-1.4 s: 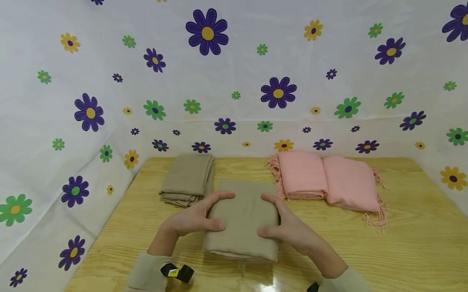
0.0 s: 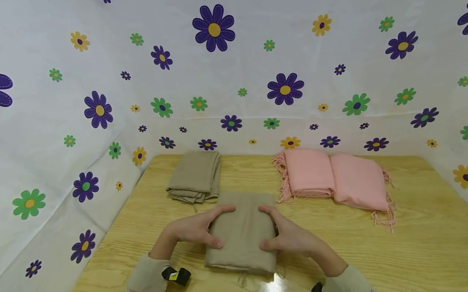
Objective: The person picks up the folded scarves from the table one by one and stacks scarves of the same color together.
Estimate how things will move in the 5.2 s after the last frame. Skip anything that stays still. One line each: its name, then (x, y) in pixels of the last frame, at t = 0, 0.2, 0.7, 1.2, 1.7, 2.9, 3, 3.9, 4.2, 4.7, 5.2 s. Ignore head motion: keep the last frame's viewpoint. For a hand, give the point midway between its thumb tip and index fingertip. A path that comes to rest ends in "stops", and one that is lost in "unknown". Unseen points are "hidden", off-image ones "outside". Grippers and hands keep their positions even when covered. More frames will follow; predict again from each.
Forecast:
left hand: (224, 218) (224, 218) (224, 218) (224, 220) (225, 220) (225, 219) (226, 220) (222, 215) (208, 198) (183, 174) (181, 173)
right hand: (250, 218) (250, 220) (251, 225) (252, 233) (252, 233) (252, 232) (252, 234) (253, 230) (254, 225) (243, 204) (221, 184)

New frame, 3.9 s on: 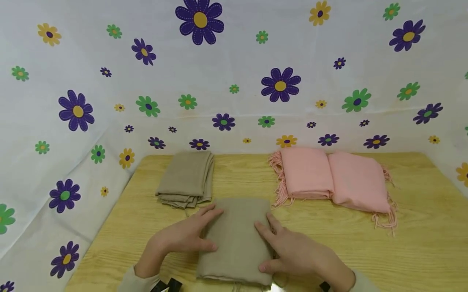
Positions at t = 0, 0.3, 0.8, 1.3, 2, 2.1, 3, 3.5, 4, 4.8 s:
narrow folded beige scarf: (186, 178) (186, 178) (186, 178) (186, 178) (188, 176) (189, 177) (192, 176) (199, 178) stops
left hand: (215, 221) (199, 203) (172, 178) (171, 176) (176, 178) (175, 179) (179, 181) (184, 181) stops
right hand: (247, 237) (248, 232) (236, 210) (213, 188) (189, 190) (189, 191) (192, 195) (195, 177) (197, 178) (199, 180)

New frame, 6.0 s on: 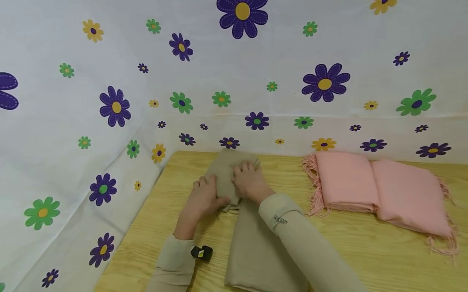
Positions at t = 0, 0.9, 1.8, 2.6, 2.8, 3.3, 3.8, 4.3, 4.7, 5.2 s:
right hand: (227, 171) (231, 172) (232, 173) (234, 173) (232, 172) (231, 172) (232, 172) (232, 172) (235, 177) (234, 173)

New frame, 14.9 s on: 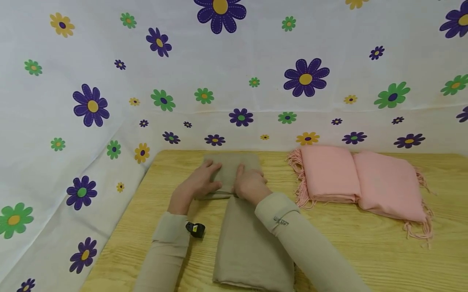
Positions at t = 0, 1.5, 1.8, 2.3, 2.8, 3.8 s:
narrow folded beige scarf: (230, 174) (231, 173) (231, 173) (230, 173) (231, 174) (243, 174)
left hand: (215, 171) (215, 165) (215, 164) (214, 162) (214, 163) (225, 163)
right hand: (229, 174) (229, 173) (229, 173) (234, 173) (233, 172) (245, 173)

